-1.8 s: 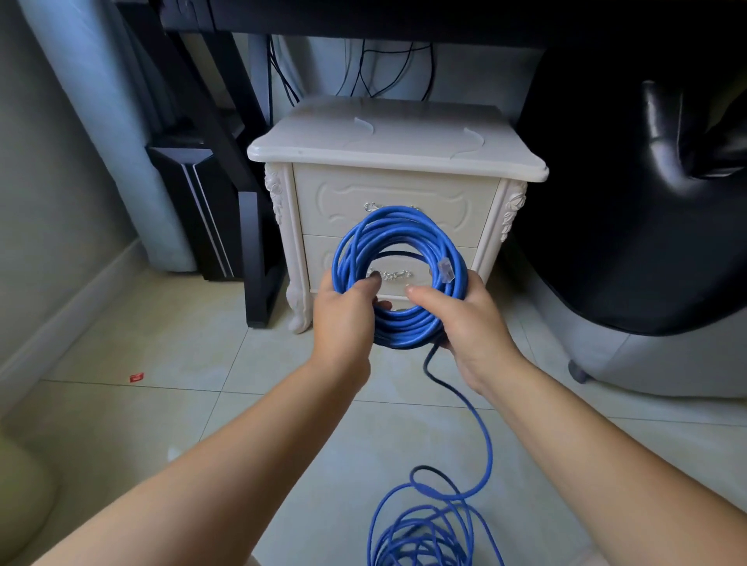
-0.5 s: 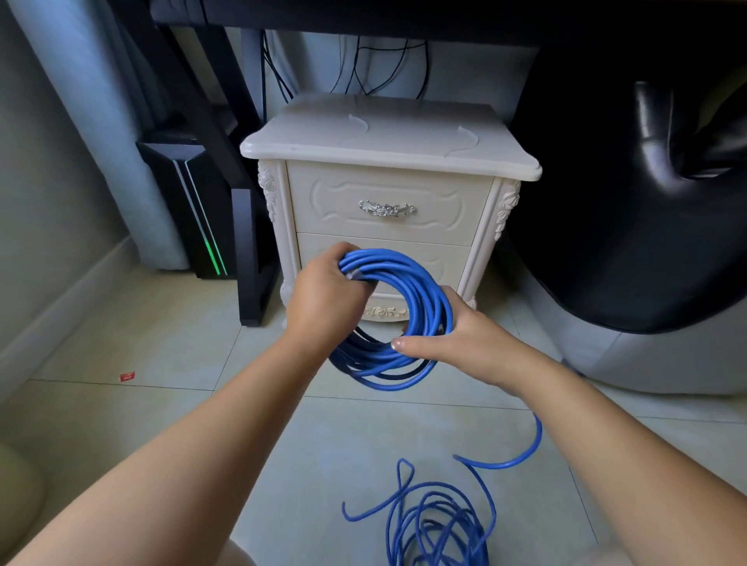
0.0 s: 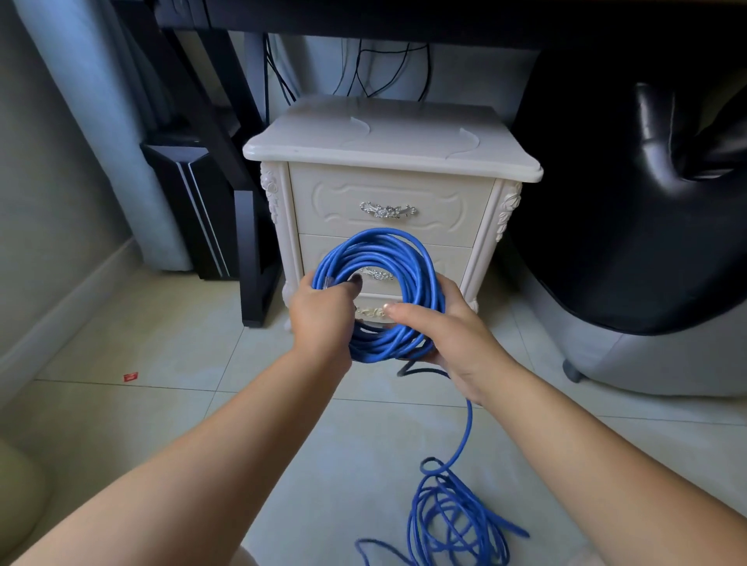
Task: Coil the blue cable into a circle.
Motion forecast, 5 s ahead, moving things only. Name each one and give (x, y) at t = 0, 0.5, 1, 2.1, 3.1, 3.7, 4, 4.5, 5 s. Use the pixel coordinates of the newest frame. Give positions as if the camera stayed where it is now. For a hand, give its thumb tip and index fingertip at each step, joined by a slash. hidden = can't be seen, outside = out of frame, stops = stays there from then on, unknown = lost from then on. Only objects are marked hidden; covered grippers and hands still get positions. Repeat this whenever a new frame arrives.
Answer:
blue network cable: (381, 342) (412, 344) (398, 351) (411, 331) (379, 341) (386, 339) (407, 346) (396, 369) (385, 341)
left hand: (356, 280)/(348, 270) (416, 309)/(387, 241) (391, 296)/(379, 291) (409, 283)/(394, 278) (352, 280)/(357, 270) (360, 293)/(357, 285) (402, 298)/(391, 280) (390, 318)/(396, 297) (371, 274)/(365, 260)
right hand: (383, 312)/(402, 281) (432, 310)/(435, 289) (409, 310)/(405, 268) (438, 297)/(437, 275) (428, 257)/(393, 272) (386, 318)/(414, 274) (427, 312)/(433, 291) (408, 324)/(399, 298) (388, 318)/(399, 296)

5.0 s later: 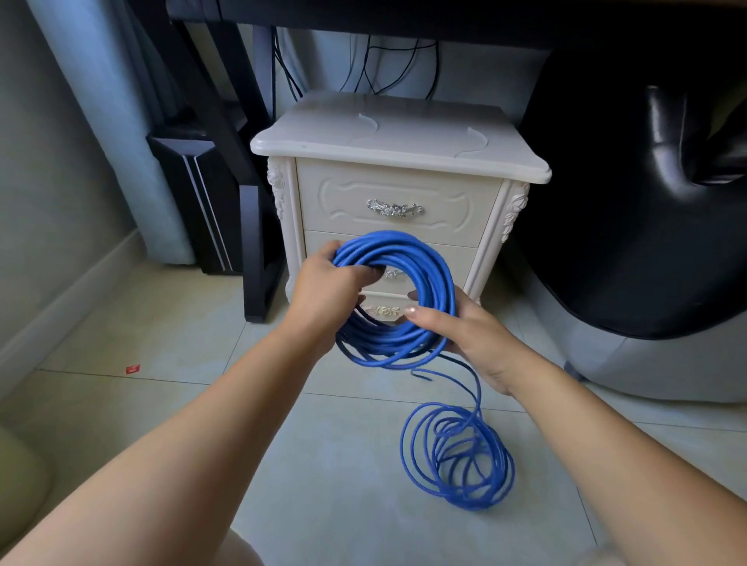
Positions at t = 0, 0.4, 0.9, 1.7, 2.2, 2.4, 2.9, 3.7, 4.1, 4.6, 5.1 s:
blue network cable: (392, 340) (383, 327) (417, 332) (409, 351) (385, 320) (380, 311) (413, 325) (410, 362) (395, 335) (403, 331) (455, 303)
left hand: (379, 271)/(373, 258) (358, 262)/(352, 260) (416, 280)/(395, 270) (398, 279)/(394, 274) (360, 258)/(356, 258) (350, 256)/(344, 267) (406, 277)/(397, 283) (403, 312)/(414, 286) (373, 282)/(371, 264) (385, 285)/(376, 279) (438, 337)/(402, 298)
right hand: (396, 316)/(406, 295) (391, 311)/(409, 272) (437, 300)/(445, 266) (419, 298)/(420, 262) (454, 265)/(405, 269) (417, 292)/(409, 251) (431, 294)/(439, 273) (412, 322)/(418, 271) (400, 317)/(416, 281) (412, 298)/(424, 279) (476, 287)/(493, 278)

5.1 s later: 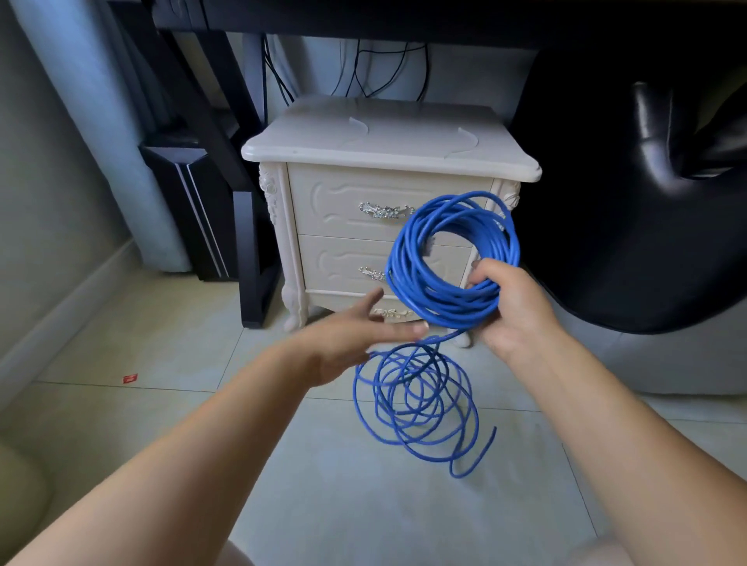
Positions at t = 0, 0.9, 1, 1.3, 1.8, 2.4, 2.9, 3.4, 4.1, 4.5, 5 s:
blue network cable: (447, 303) (409, 359) (408, 359) (397, 337) (378, 319) (410, 327) (398, 352) (396, 354) (386, 333) (408, 342) (404, 360)
left hand: (430, 338)/(395, 300) (403, 309)/(395, 287) (397, 296)/(388, 287) (370, 269)/(361, 268) (348, 260)/(344, 264) (403, 286)/(394, 289) (397, 312)/(395, 244) (371, 288)/(377, 274) (357, 287)/(354, 279) (409, 289)/(368, 243) (388, 313)/(392, 275)
right hand: (467, 287)/(483, 278) (418, 319)/(412, 295) (409, 309)/(410, 279) (405, 287)/(411, 266) (389, 298)/(408, 248) (430, 289)/(443, 271) (411, 315)/(408, 278) (403, 279)/(405, 257) (379, 302)/(400, 271) (427, 305)/(435, 274) (415, 315)/(406, 273)

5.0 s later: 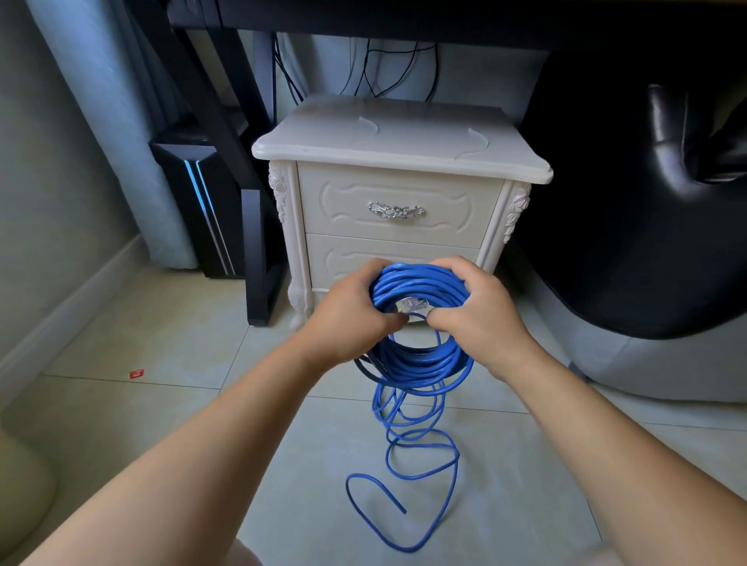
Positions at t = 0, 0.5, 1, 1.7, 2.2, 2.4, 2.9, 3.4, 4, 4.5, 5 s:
blue network cable: (414, 361) (406, 338) (412, 338) (412, 358) (392, 334) (389, 334) (421, 350) (420, 364) (414, 355) (383, 316) (421, 333)
left hand: (399, 313)/(403, 275) (373, 289)/(374, 277) (404, 307)/(394, 293) (407, 308)/(404, 289) (373, 269)/(361, 267) (367, 271)/(354, 273) (418, 308)/(390, 239) (415, 337)/(407, 248) (397, 292)/(385, 281) (361, 276)/(350, 273) (415, 285)/(388, 246)
right hand: (426, 316)/(418, 273) (412, 303)/(423, 253) (431, 298)/(441, 284) (414, 316)/(418, 279) (403, 308)/(422, 253) (397, 302)/(433, 249) (444, 308)/(443, 281) (428, 311)/(424, 283) (423, 288)/(422, 257) (404, 283)/(405, 265) (442, 295)/(447, 266)

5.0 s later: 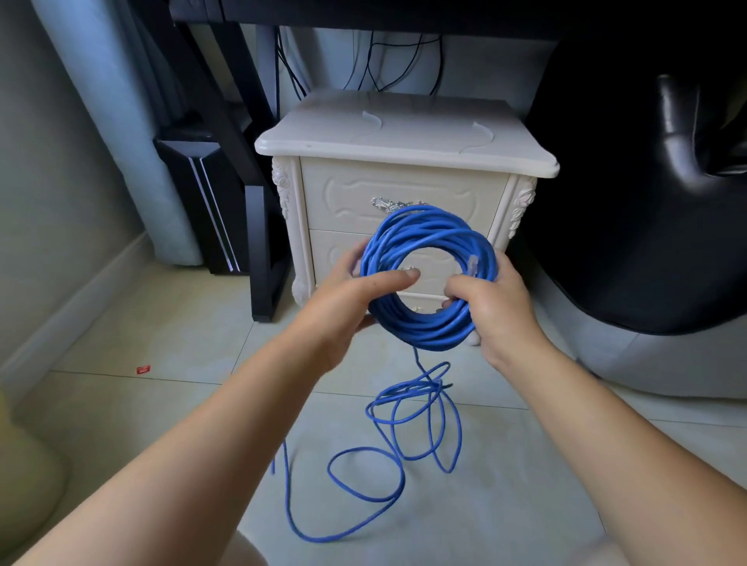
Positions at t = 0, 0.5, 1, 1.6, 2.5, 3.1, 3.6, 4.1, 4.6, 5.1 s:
blue network cable: (425, 329) (414, 363) (415, 358) (414, 325) (415, 363) (401, 327) (451, 292) (483, 279) (483, 282) (421, 352)
left hand: (419, 280)/(391, 241) (407, 329)/(411, 265) (384, 306)/(381, 287) (401, 293)/(391, 285) (402, 289)/(402, 264) (383, 260)/(369, 260) (446, 357)/(410, 313) (381, 320)/(388, 319) (398, 292)/(385, 261) (409, 315)/(406, 245)
right hand: (446, 290)/(451, 261) (426, 323)/(406, 277) (411, 315)/(420, 247) (430, 279)/(444, 261) (408, 300)/(417, 242) (407, 288)/(425, 264) (476, 269)/(492, 263) (518, 258)/(540, 259) (515, 256)/(535, 254) (435, 305)/(427, 272)

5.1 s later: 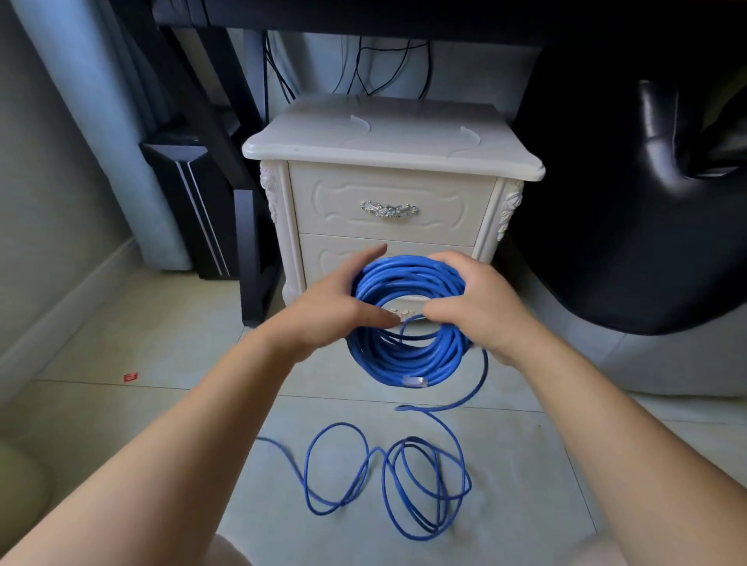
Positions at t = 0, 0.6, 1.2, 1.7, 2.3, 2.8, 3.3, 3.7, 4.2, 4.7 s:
blue network cable: (409, 356) (393, 329) (403, 326) (399, 360) (392, 360) (381, 338) (408, 348) (402, 368) (397, 366) (386, 332)
left hand: (396, 319)/(393, 249) (363, 285)/(357, 273) (393, 297)/(389, 293) (396, 325)/(390, 238) (369, 298)/(371, 281) (352, 285)/(350, 274) (408, 307)/(379, 266) (402, 339)/(406, 252) (374, 297)/(382, 281) (357, 277)/(355, 267)
right hand: (422, 309)/(413, 276) (412, 272)/(415, 250) (431, 294)/(435, 274) (405, 320)/(413, 293) (399, 295)/(404, 248) (398, 304)/(413, 265) (431, 302)/(435, 277) (415, 317)/(401, 272) (396, 309)/(411, 262) (396, 298)/(402, 276)

